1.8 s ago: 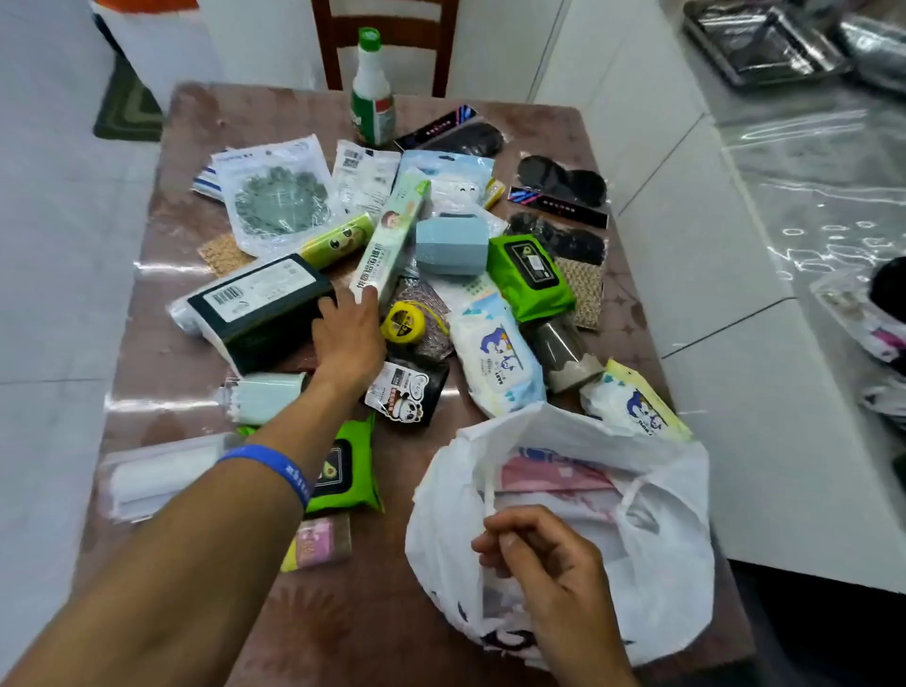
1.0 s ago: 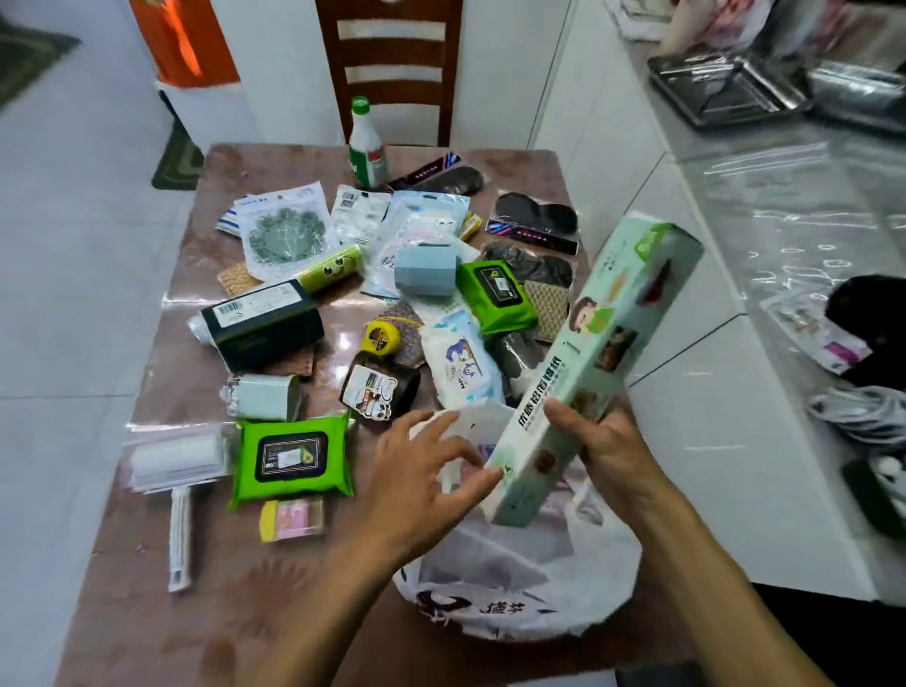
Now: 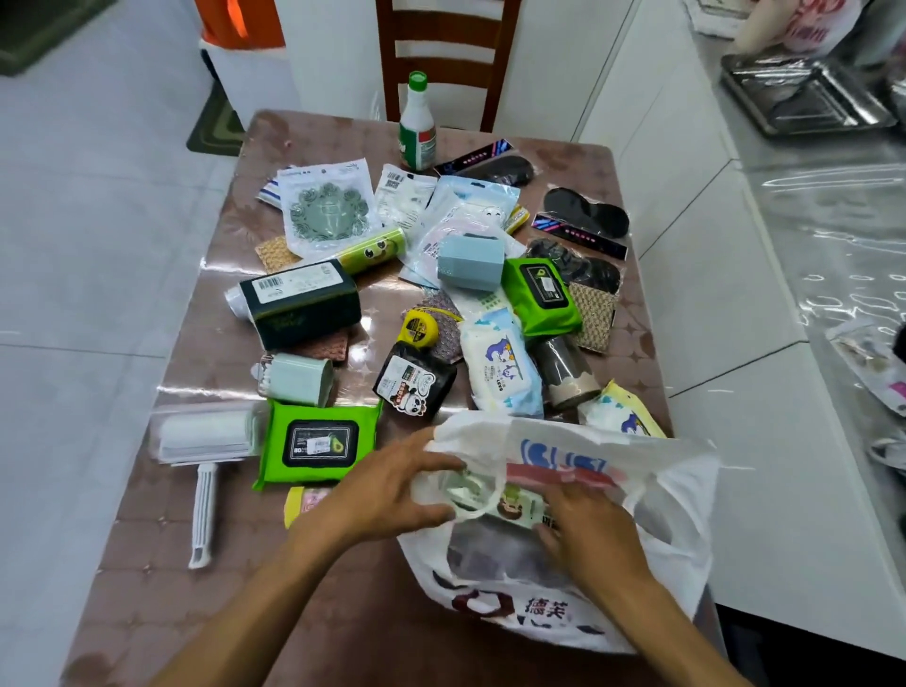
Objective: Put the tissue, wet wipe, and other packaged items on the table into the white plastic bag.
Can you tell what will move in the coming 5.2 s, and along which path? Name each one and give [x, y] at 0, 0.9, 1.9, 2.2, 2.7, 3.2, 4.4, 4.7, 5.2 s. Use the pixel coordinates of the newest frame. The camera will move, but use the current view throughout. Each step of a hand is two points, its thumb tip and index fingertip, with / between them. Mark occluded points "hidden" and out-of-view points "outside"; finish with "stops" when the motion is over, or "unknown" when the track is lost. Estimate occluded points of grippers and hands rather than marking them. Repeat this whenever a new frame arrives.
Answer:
white plastic Dove bag: [559, 538] [524, 469] [554, 517] [562, 527] [565, 541] [558, 548] [580, 543] [572, 543] [562, 548]
yellow-green wrapped roll: [354, 258] [363, 263] [613, 497] [515, 504] [494, 550] [577, 567] stops
yellow baby wipes pack: [623, 415] [623, 415] [623, 415] [623, 415] [623, 415] [627, 420] [517, 527] stops
left hand: [452, 510]/[470, 469] [355, 278]/[338, 250] [456, 529]/[450, 470] [433, 525]/[427, 441] [446, 534]/[446, 461] [475, 519]/[492, 486] [439, 499]/[449, 424] [441, 503]/[456, 426] [446, 511]/[468, 435]
right hand: [544, 533]/[537, 485] [477, 420]/[472, 410] [561, 565]/[586, 493] [543, 561]/[537, 482] [540, 576]/[524, 520] [644, 443]/[641, 450] [505, 530]/[516, 493] [528, 414]/[532, 392] [508, 357]/[522, 371]

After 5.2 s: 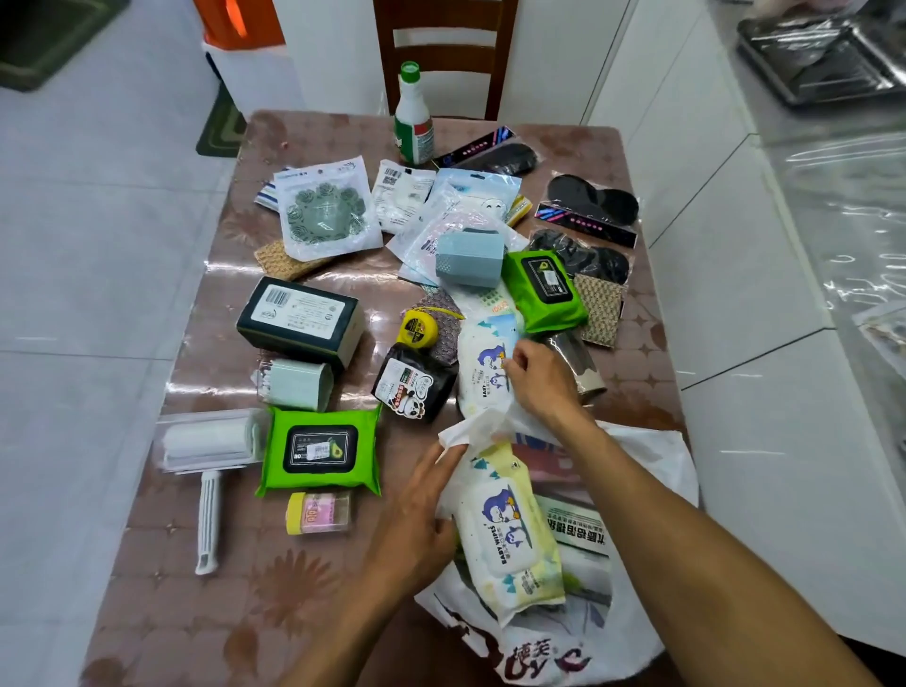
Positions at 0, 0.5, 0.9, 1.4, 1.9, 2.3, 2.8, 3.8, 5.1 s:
white plastic Dove bag: [559, 559] [565, 566] [556, 565] [559, 564] [564, 566] [579, 562] [530, 561] [530, 561] [527, 527]
blue baby wipes pack: [488, 363] [493, 364] [494, 355] [512, 381] [649, 498] [565, 542] [518, 528] [508, 519] [508, 519]
green wipes pack with black lid: [320, 449] [320, 449] [320, 449] [320, 449] [320, 449] [320, 449] [316, 449] [580, 504] [598, 482]
left hand: [443, 519]/[464, 440] [441, 531]/[466, 447] [436, 529]/[460, 445] [443, 525]/[462, 444] [456, 516]/[459, 431] [439, 528]/[465, 444] [376, 475]/[376, 448] [610, 508]/[580, 480] [419, 453]/[451, 397]
right hand: [507, 356]/[522, 371] [474, 398]/[524, 375] [491, 374]/[518, 362] [520, 398]/[537, 381] [697, 515]/[702, 515] [594, 560]/[593, 528] [553, 518]/[550, 491] [538, 544]/[561, 481] [636, 497]/[656, 407]

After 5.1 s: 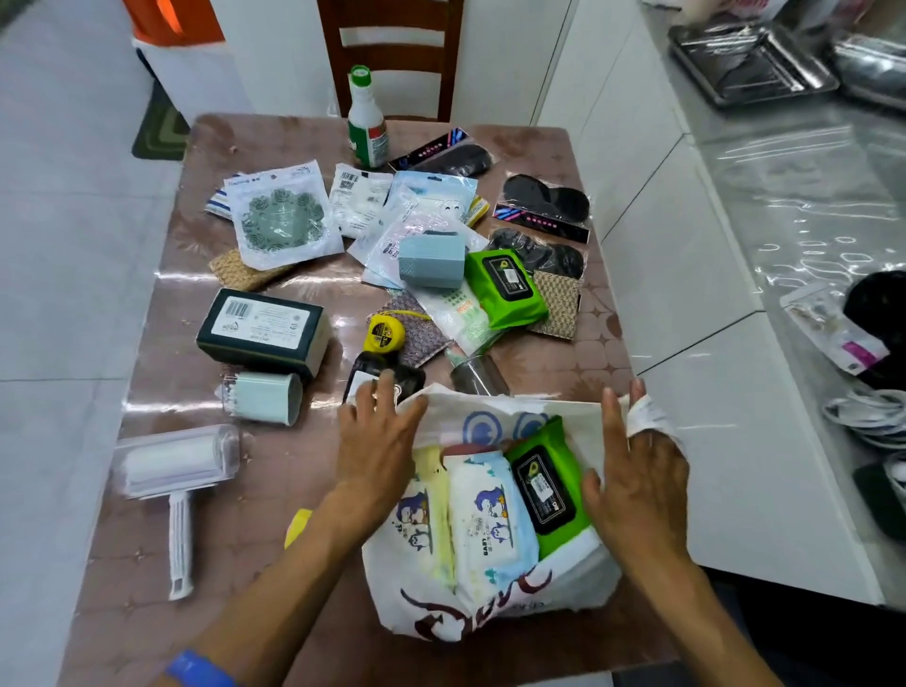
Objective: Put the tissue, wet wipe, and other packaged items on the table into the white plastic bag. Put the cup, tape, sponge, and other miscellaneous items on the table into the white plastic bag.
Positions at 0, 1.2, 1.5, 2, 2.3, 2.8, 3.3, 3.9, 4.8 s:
white plastic Dove bag: [503, 517] [521, 471] [522, 481] [506, 508] [504, 503] [516, 510] [525, 495] [511, 506] [511, 498]
green wipes pack with black lid: [505, 286] [510, 282] [505, 286] [580, 372] [519, 509] [538, 478] [527, 441] [532, 478] [532, 478]
white lint roller: [177, 466] [177, 466] [177, 466] [177, 466] [177, 466] [177, 466] [177, 466] [171, 439] [563, 404]
left hand: [395, 455]/[422, 398] [425, 399]/[455, 373] [429, 418]/[462, 399] [427, 452]/[464, 388] [412, 441]/[453, 372] [408, 442]/[464, 378] [351, 484]/[368, 438] [225, 504]/[220, 507] [380, 518]/[377, 451]
right hand: [600, 479]/[613, 395] [495, 299]/[515, 292] [489, 303]/[499, 301] [606, 398]/[618, 380] [527, 556]/[567, 564] [650, 534]/[641, 520] [472, 517]/[481, 495] [505, 459]/[490, 458] [564, 474]/[563, 465]

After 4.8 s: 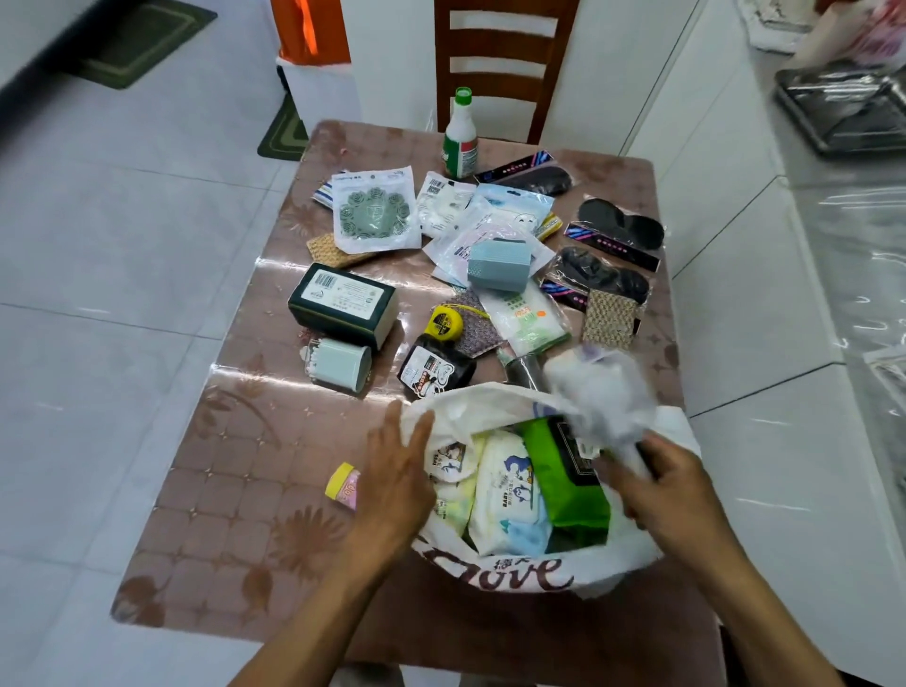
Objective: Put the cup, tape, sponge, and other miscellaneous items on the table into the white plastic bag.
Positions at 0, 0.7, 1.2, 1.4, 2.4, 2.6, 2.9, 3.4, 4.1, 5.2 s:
white plastic Dove bag: [538, 489] [530, 477] [526, 487] [528, 494] [539, 491] [532, 476] [529, 480] [531, 471] [534, 477] [513, 501]
white lint roller: [602, 399] [481, 480] stops
small pink jar with yellow lid: [344, 484] [344, 484] [344, 484] [361, 488] [513, 449] [513, 449] [513, 449] [513, 449] hidden hidden
black packet with cartoon label: [435, 370] [435, 370] [435, 370] [435, 370] [435, 370] [435, 370] [424, 361] [500, 485] [520, 507] [520, 507]
smoky translucent mug with beige base: [525, 373] [525, 373] [525, 373] [525, 373] [525, 373] [525, 373] [525, 373] [525, 373] [571, 307] [503, 406]
pale green wrapped holder: [338, 364] [338, 364] [338, 364] [338, 364] [338, 364] [338, 364] [338, 364] [338, 364] [338, 364] [355, 373]
left hand: [414, 479]/[422, 420] [404, 407]/[423, 423] [368, 463]/[360, 428] [373, 508]/[366, 476] [434, 420]/[438, 406] [426, 400]/[430, 392] [441, 410]/[433, 415] [440, 366]/[459, 378] [430, 363]/[449, 349] [390, 395]/[345, 328]
right hand: [593, 466]/[592, 456] [517, 517]/[522, 475] [524, 527]/[537, 554] [509, 529]/[511, 541] [503, 402]/[502, 394] [440, 361]/[452, 340] [421, 376]/[437, 337] [479, 528]/[487, 458] [549, 307]/[578, 286] [570, 396]/[567, 385]

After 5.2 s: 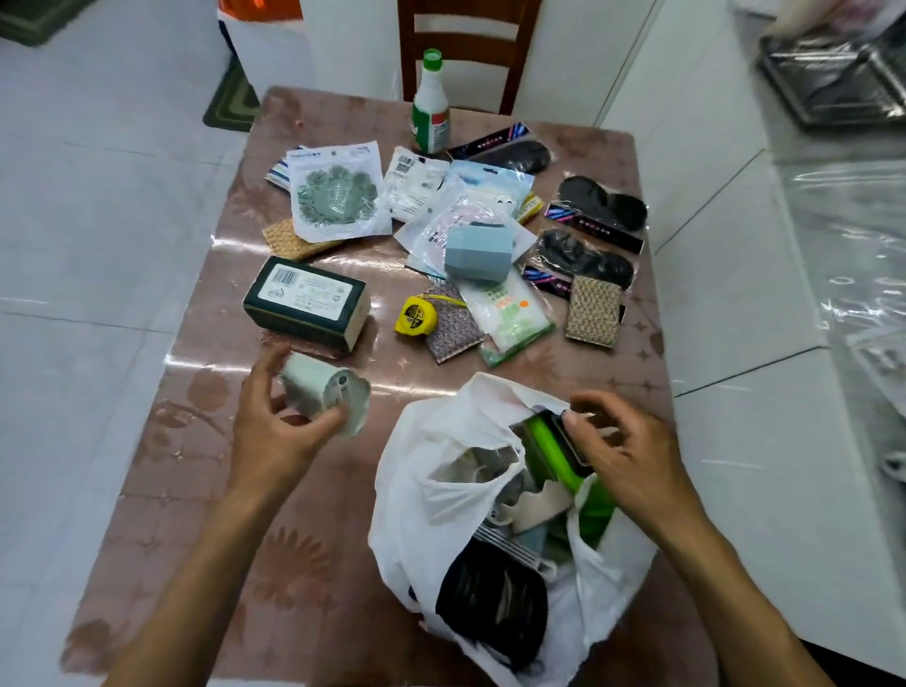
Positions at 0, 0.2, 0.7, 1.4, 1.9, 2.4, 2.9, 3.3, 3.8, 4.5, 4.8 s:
white plastic Dove bag: [510, 531] [522, 557] [568, 512] [528, 495] [504, 479] [486, 469] [503, 482] [514, 466] [512, 426] [513, 498] [523, 498]
pale green wrapped holder: [324, 392] [503, 428] hidden hidden hidden hidden hidden hidden hidden hidden hidden
yellow tape measure: [416, 316] [416, 316] [416, 316] [416, 316] [416, 316] [414, 288] [489, 463] [521, 451] stops
green and white disposable gloves pack: [507, 314] [507, 314] [507, 314] [507, 314] [507, 314] [507, 314] [507, 314] [503, 300] [496, 305] [505, 444] [513, 451]
left hand: [366, 417]/[310, 341] [522, 494]/[504, 355] [608, 547]/[648, 520] [403, 355]/[413, 361] [403, 373]/[417, 398] [384, 363]/[410, 386] [395, 351]/[424, 340] [388, 338]/[422, 339] [392, 334]/[426, 338] [402, 336]/[432, 322] [453, 349]/[465, 328]
right hand: [568, 410]/[564, 397] [585, 494]/[584, 425] [738, 450]/[796, 472] [643, 408]/[622, 420] [441, 310]/[420, 290] [427, 296]/[437, 285] [522, 469]/[567, 466] [513, 306]/[525, 296] [507, 324]/[513, 309] [577, 467]/[543, 439] [569, 505]/[601, 459]

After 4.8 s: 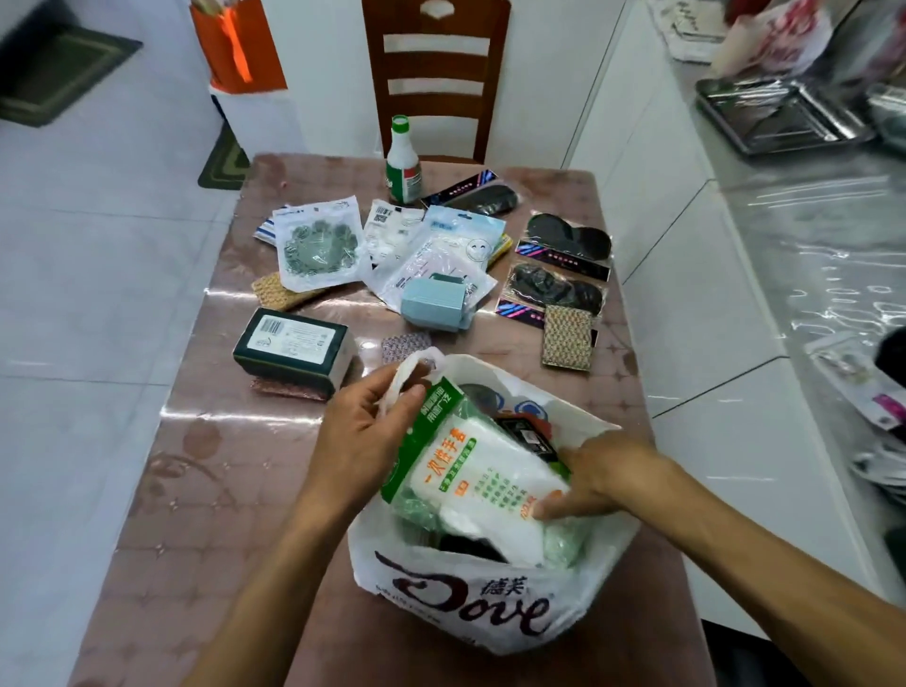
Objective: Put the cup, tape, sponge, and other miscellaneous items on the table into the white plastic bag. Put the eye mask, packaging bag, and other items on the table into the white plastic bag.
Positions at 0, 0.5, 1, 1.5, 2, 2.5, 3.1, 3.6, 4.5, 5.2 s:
white plastic Dove bag: [488, 517] [492, 522] [495, 516] [501, 518] [499, 509] [512, 476] [583, 455] [562, 483] [514, 446] [514, 446]
green and white disposable gloves pack: [481, 475] [513, 473] stops
beige woven sponge: [566, 337] [566, 337] [563, 334] [532, 427] [668, 437] [668, 437] [668, 437] [668, 437] [668, 437] hidden
packaged black eye mask: [552, 293] [552, 293] [552, 293] [552, 293] [552, 293] [552, 293] [552, 293] [552, 293] [553, 297] [518, 287]
left hand: [417, 384]/[428, 364] [489, 422]/[510, 399] [415, 399]/[436, 390] [428, 373]/[454, 359] [413, 355]/[432, 366] [404, 300]/[430, 302] [508, 346]/[531, 356] [526, 319]/[538, 301] [525, 261]/[521, 251] [533, 252]/[535, 246]
right hand: [543, 523]/[575, 477] [598, 374]/[604, 381] [553, 334]/[565, 333] [554, 460]/[553, 419] [647, 471]/[672, 475] [746, 386]/[792, 358] [768, 515]/[768, 487] [744, 521]/[736, 501] [589, 296]/[595, 271] [573, 234]/[577, 215]

